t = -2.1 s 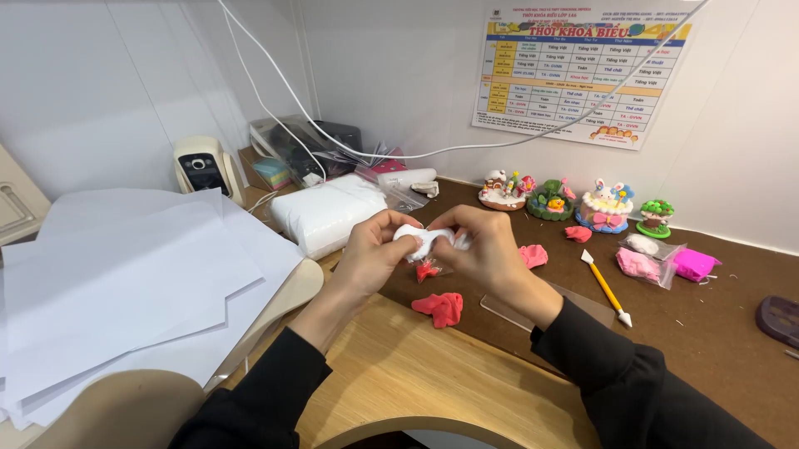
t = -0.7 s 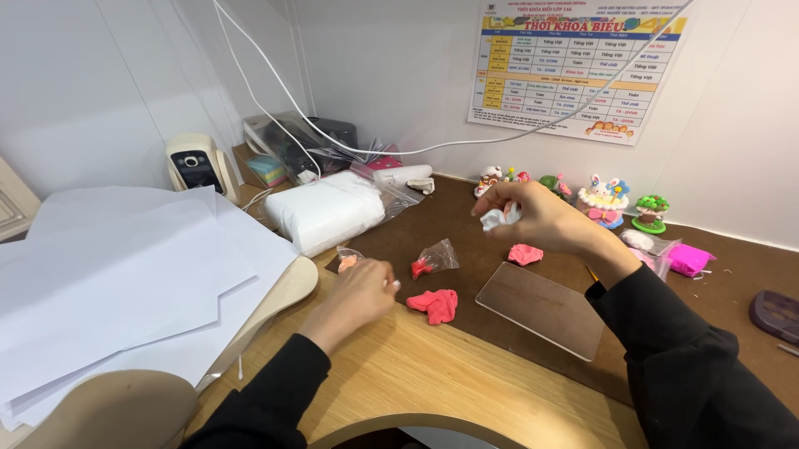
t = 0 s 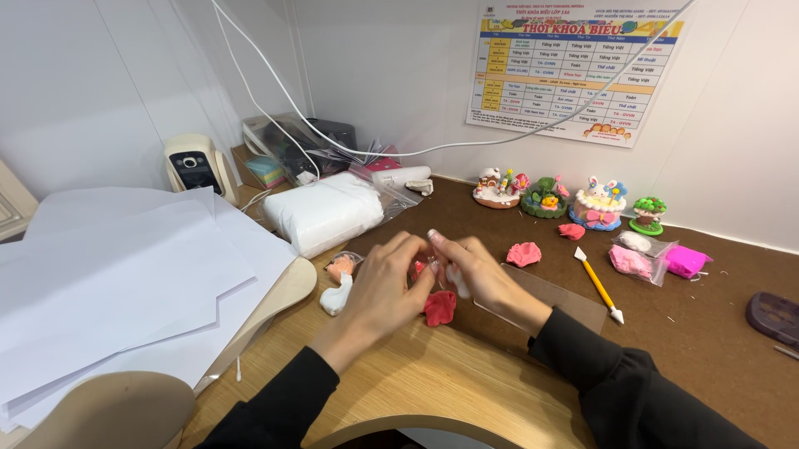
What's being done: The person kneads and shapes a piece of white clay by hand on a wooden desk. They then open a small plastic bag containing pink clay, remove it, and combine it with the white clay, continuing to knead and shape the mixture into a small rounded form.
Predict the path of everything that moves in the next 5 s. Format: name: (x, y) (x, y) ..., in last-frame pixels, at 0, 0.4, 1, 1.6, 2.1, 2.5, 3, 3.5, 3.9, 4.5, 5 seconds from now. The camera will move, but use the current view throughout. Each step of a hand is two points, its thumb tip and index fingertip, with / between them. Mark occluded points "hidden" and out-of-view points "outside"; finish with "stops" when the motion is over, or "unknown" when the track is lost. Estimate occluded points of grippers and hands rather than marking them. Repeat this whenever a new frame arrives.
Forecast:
white clay lump with a pale pink tint: (457, 279) (446, 325) (450, 326) (431, 342) (434, 318) (442, 331) (443, 336) (455, 346) (449, 329) (453, 326) (440, 328)
left hand: (432, 272)/(432, 261) (461, 323)/(431, 328) (466, 330)/(448, 339) (441, 326)/(441, 347) (430, 302)/(436, 326) (434, 304)/(443, 318) (440, 322)/(441, 344) (444, 315)/(437, 350) (471, 368)/(441, 295) (449, 328)/(439, 300) (441, 321)/(438, 334)
right hand: (433, 239)/(438, 281) (473, 287)/(435, 306) (448, 341)/(450, 320) (430, 339)/(450, 367) (442, 325)/(450, 354) (445, 340)/(449, 351) (438, 365)/(427, 303) (437, 333)/(452, 370) (458, 309)/(452, 359) (447, 333)/(444, 324) (449, 329)/(453, 306)

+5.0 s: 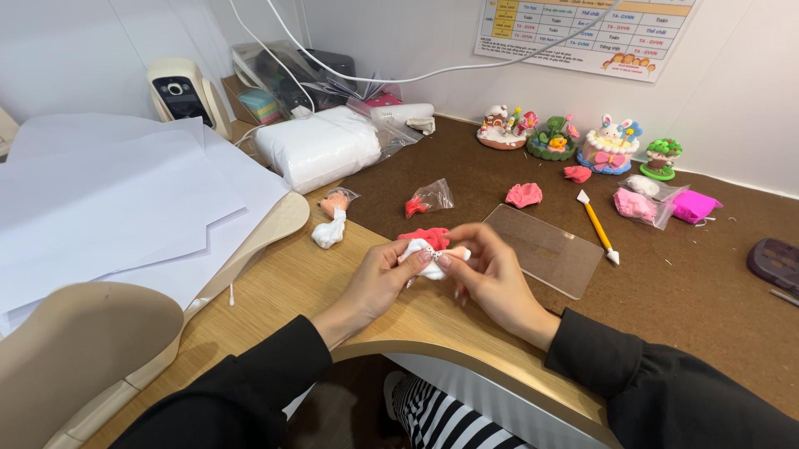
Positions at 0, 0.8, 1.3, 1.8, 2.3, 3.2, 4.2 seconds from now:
white clay lump with a pale pink tint: (431, 259) (440, 266) (439, 268) (435, 279) (440, 264) (432, 275) (446, 289)
left hand: (431, 252)/(429, 265) (417, 240)/(423, 224) (451, 285)/(444, 250) (443, 267)/(425, 292) (466, 290)/(436, 265) (435, 261)/(422, 303) (452, 290)/(442, 299)
right hand: (440, 260)/(445, 239) (427, 277)/(448, 315) (442, 249)/(433, 297) (438, 254)/(438, 292) (444, 249)/(449, 280) (423, 304)/(436, 281) (454, 252)/(466, 289)

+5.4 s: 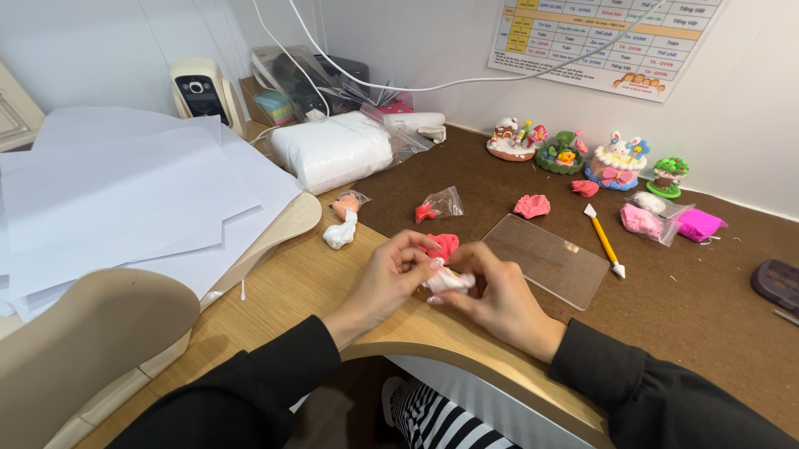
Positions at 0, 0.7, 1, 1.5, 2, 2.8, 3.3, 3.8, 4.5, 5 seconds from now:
left hand: (440, 264)/(439, 247) (466, 299)/(449, 275) (469, 302)/(448, 276) (471, 304)/(446, 294) (461, 318)/(439, 309) (455, 280)/(436, 303) (451, 278)/(438, 300) (441, 280)/(443, 297) (450, 270)/(435, 304) (451, 289)/(438, 305)
right hand: (440, 298)/(450, 259) (455, 268)/(448, 285) (468, 247)/(455, 300) (441, 264)/(435, 306) (446, 277)/(441, 298) (440, 303)/(433, 256) (436, 271)/(442, 306) (449, 281)/(465, 301) (441, 285)/(457, 302) (455, 305)/(441, 285)

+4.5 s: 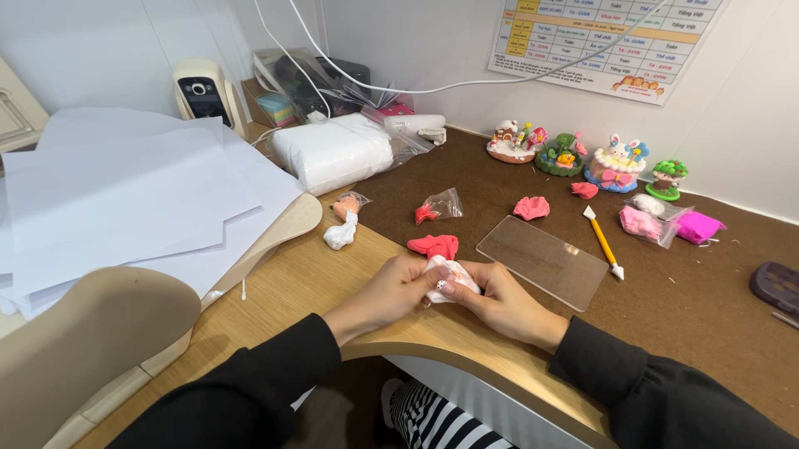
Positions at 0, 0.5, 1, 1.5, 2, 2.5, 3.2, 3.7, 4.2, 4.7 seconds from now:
white clay lump with a pale pink tint: (449, 279) (451, 286) (448, 285) (447, 267) (439, 272) (447, 262) (428, 268) (450, 277) (430, 272) (431, 276)
left hand: (450, 270)/(435, 304) (451, 289)/(437, 305) (448, 271)/(437, 293) (444, 256)/(447, 275) (451, 279)/(442, 296) (449, 267)/(436, 295) (445, 269)/(422, 298) (449, 260)/(439, 297) (461, 308)/(439, 281) (445, 281)/(430, 316)
right hand: (441, 285)/(457, 302) (454, 305)/(440, 285) (450, 292)/(451, 302) (452, 288)/(450, 251) (441, 297)/(441, 249) (454, 282)/(461, 261) (433, 302)/(436, 260) (450, 270)/(459, 296) (461, 322)/(449, 313) (459, 282)/(458, 274)

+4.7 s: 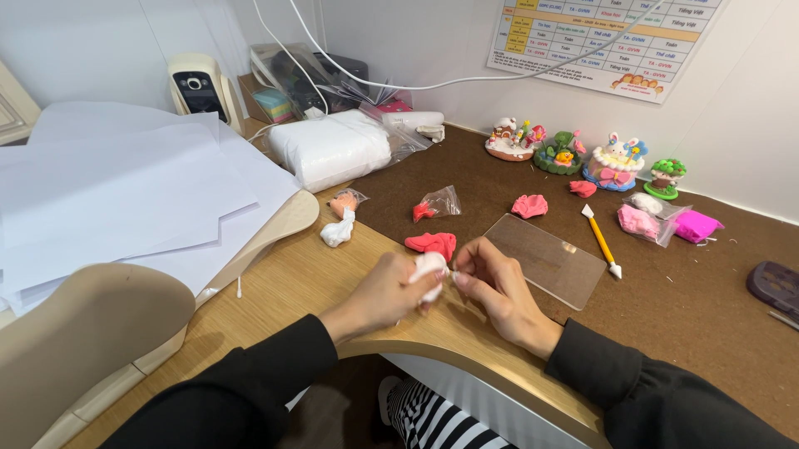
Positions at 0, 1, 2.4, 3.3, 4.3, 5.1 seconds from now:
left hand: (443, 278)/(427, 314) (424, 230)/(430, 291) (447, 279)/(439, 290) (446, 269)/(433, 290) (446, 271)/(437, 297) (450, 268)/(436, 303)
right hand: (456, 280)/(456, 272) (427, 306)/(441, 266) (451, 272)/(448, 283) (449, 294)/(444, 254) (467, 295)/(445, 243) (450, 284)/(443, 273)

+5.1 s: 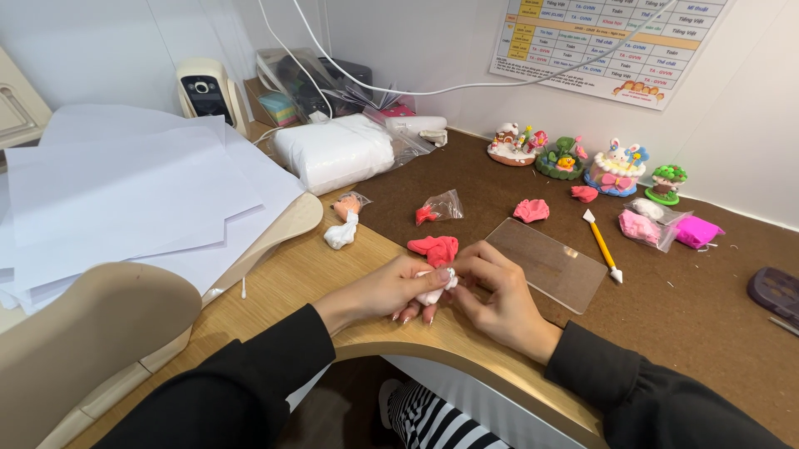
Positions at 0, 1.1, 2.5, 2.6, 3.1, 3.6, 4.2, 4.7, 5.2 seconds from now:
white clay lump with a pale pink tint: (436, 286) (427, 277) (441, 279) (441, 273) (441, 269) (439, 267) (458, 261) (446, 272) (439, 278)
left hand: (452, 271)/(439, 306) (458, 289)/(451, 296) (462, 282)/(445, 297) (454, 275)/(445, 292) (450, 290)/(447, 284) (453, 268)/(437, 294) (437, 255)/(446, 261) (454, 270)/(450, 279) (445, 267)/(441, 280)
right hand: (452, 287)/(445, 276) (451, 301)/(428, 273) (451, 291)/(444, 276) (442, 296)/(431, 255) (457, 259)/(456, 270) (452, 284)/(454, 247) (474, 244)/(469, 266) (447, 280)/(449, 295) (442, 271)/(447, 295)

